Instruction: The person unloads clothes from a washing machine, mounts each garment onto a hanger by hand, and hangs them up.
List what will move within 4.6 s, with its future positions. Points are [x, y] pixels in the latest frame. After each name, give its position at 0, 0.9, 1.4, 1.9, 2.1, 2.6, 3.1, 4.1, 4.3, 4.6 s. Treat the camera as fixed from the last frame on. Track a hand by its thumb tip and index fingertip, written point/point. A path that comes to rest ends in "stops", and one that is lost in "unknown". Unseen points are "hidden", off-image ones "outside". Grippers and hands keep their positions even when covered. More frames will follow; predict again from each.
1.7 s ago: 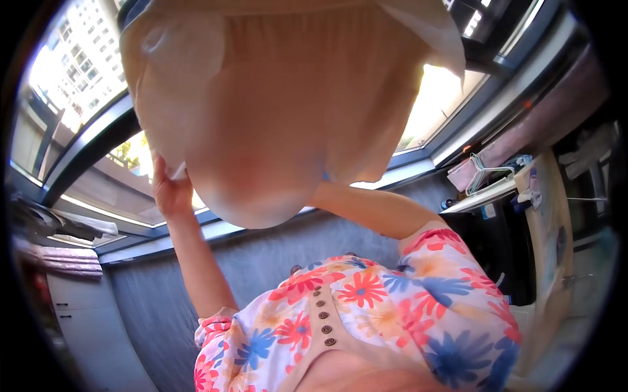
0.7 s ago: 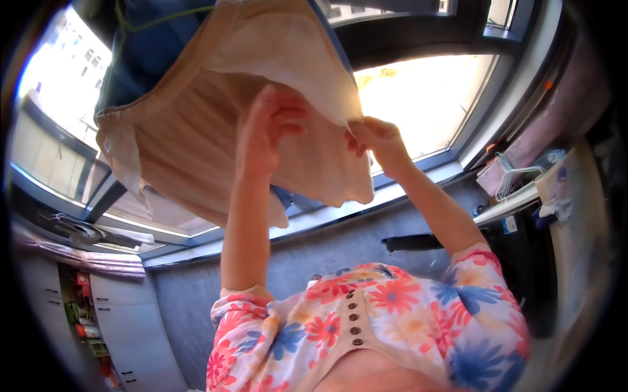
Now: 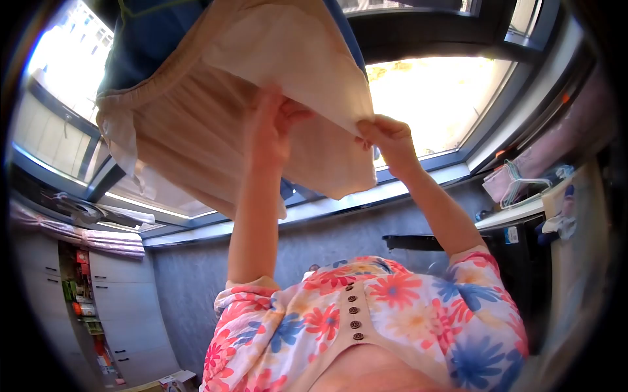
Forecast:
beige shorts: [240, 113] [248, 112] [253, 107] [248, 127] [248, 138] [262, 158] stops
left hand: [286, 87]/[294, 83] [290, 93]/[292, 86] [250, 70]/[260, 58] [330, 98]/[336, 96] [341, 121]/[346, 119] [344, 293]/[346, 292] [378, 333]/[379, 333] [389, 334]/[393, 331] [388, 332]/[392, 329] [387, 329]/[391, 327]
right hand: [362, 126]/[357, 129] [377, 68]/[362, 66] [381, 89]/[370, 89] [374, 116]/[365, 113] [397, 181]/[389, 177] [413, 329]/[411, 328] [474, 319]/[473, 317] [501, 259]/[502, 255] [505, 261]/[506, 258] [502, 258]/[510, 254]

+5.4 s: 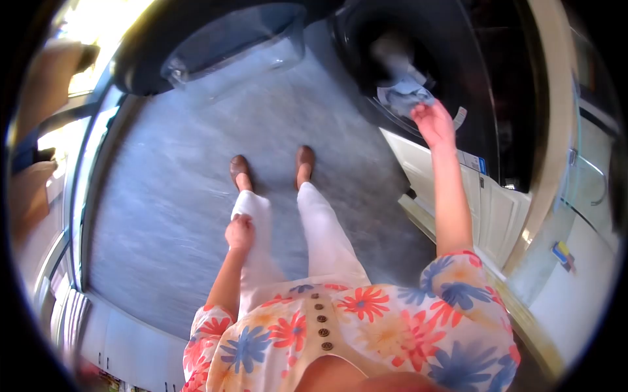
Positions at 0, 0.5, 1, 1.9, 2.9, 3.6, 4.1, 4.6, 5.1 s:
grey sleeveless top: [405, 96] [463, 233] [363, 309] [347, 387] [346, 340] outside outside [338, 376] [370, 376]
left hand: [247, 222]/[249, 219] [327, 225]/[322, 158] outside/[332, 378] [281, 361]/[276, 347] [244, 341]/[234, 328] outside outside outside [286, 375]/[288, 368]
right hand: [431, 99]/[429, 98] [520, 249]/[510, 222] [475, 255]/[472, 222] outside [443, 316]/[442, 305] [410, 353]/[403, 342] [416, 344]/[412, 342] [393, 333]/[388, 325] [452, 363]/[459, 357]

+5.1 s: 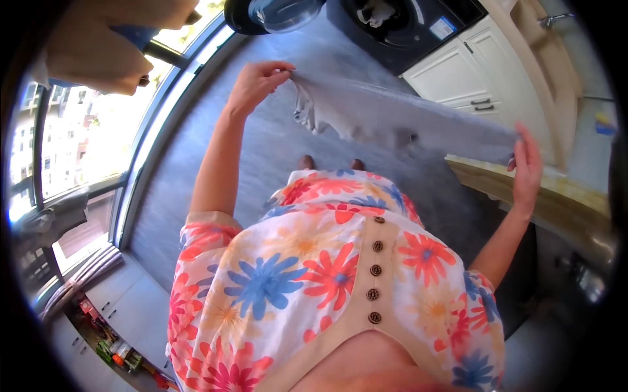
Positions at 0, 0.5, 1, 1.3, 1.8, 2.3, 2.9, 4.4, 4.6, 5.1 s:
grey sleeveless top: [392, 118] [407, 112] [359, 134] [353, 135] [363, 64] [326, 144] [349, 70] [316, 114] [321, 158] [343, 81]
left hand: [286, 74]/[291, 71] [286, 60]/[293, 56] [279, 70]/[286, 64] [274, 84]/[278, 69] outside [257, 117]/[261, 111] [200, 52]/[210, 31] [375, 178]/[403, 182] [367, 207]/[391, 212] [340, 125]/[343, 118]
right hand: [520, 142]/[519, 125] [509, 152]/[509, 134] [438, 170]/[428, 168] [442, 162]/[436, 160] [525, 66]/[519, 60] [433, 142]/[432, 144] [528, 102]/[518, 93] [364, 97]/[366, 84] [349, 134]/[348, 132] [370, 100]/[359, 83]

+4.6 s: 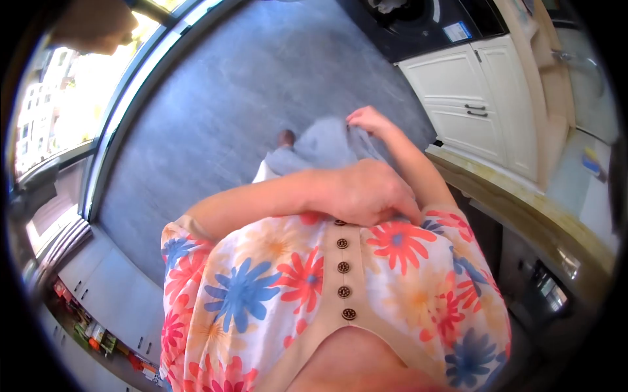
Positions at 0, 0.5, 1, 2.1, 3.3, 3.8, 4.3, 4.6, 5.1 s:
grey sleeveless top: [329, 145] [373, 71] [378, 91] [361, 101] [341, 101] [333, 70] [347, 76] [354, 74] outside
left hand: [392, 213]/[415, 221] [359, 115]/[361, 108] [369, 96]/[386, 79] [303, 75]/[307, 82] [311, 63]/[341, 28] [315, 35]/[350, 1] [283, 36]/[315, 1] [256, 24]/[282, 1] [239, 56]/[237, 52]
right hand: [353, 120]/[350, 117] [400, 98]/[393, 78] [381, 154]/[375, 123] [431, 117]/[428, 101] [383, 140]/[367, 155] [391, 116]/[369, 117] [430, 85]/[421, 81] [445, 78]/[440, 72] [419, 86]/[418, 84]

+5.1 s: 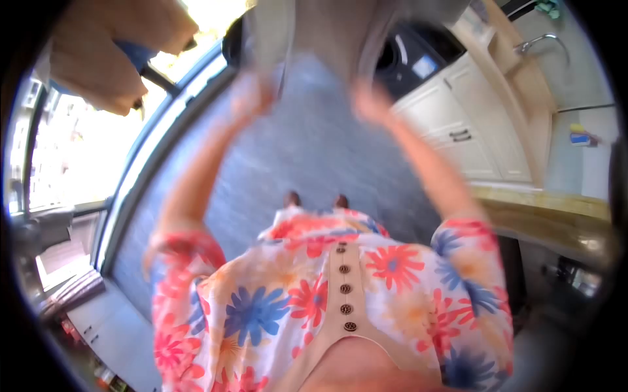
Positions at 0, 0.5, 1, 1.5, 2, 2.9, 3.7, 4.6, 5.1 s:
grey sleeveless top: [329, 29] [289, 157] [323, 103] [318, 50] [326, 12] outside [203, 37] outside [236, 3]
light green wire hanger: hidden hidden outside outside outside outside [332, 33] outside outside
left hand: [240, 124]/[239, 120] [228, 131]/[235, 122] [295, 112]/[299, 92] [285, 61]/[282, 51] [307, 11]/[305, 10] outside [162, 22]/[171, 8] outside outside
right hand: [386, 126]/[386, 125] [369, 128]/[364, 133] [452, 21]/[448, 23] outside outside outside [363, 10]/[352, 11] outside outside

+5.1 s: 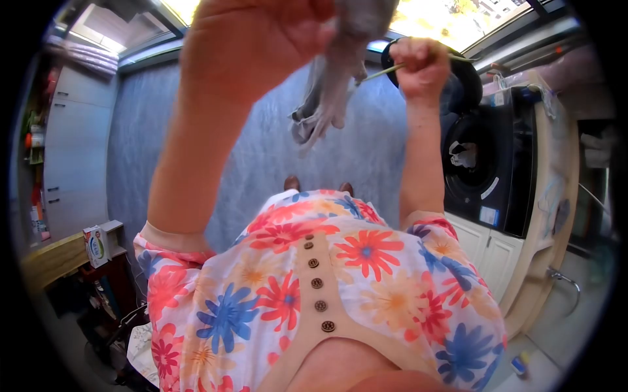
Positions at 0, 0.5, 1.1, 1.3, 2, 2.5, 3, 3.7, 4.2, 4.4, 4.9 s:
grey sleeveless top: [339, 69] [288, 84] [304, 100] [307, 108] [314, 129] [322, 123] [315, 113] [274, 89] [193, 74] [167, 72] [182, 29]
light green wire hanger: [412, 61] [369, 72] [348, 78] [350, 80] [340, 94] [344, 104] [331, 88] [274, 51] [178, 49] [152, 51] outside
left hand: outside [216, 55]/[234, 29] [274, 85]/[269, 60] [280, 91]/[278, 66] [257, 104]/[258, 98] [245, 101]/[242, 98] [233, 101]/[230, 95] [191, 82]/[188, 77] [130, 74]/[131, 72] [111, 76]/[113, 71] [131, 76]/[133, 66]
right hand: [429, 42]/[426, 61] [398, 48]/[406, 64] [366, 56]/[378, 73] [373, 58]/[383, 72] [367, 82]/[366, 85] [404, 109]/[404, 130] [418, 73]/[411, 82] [379, 57]/[373, 48] [311, 17]/[304, 11] outside outside

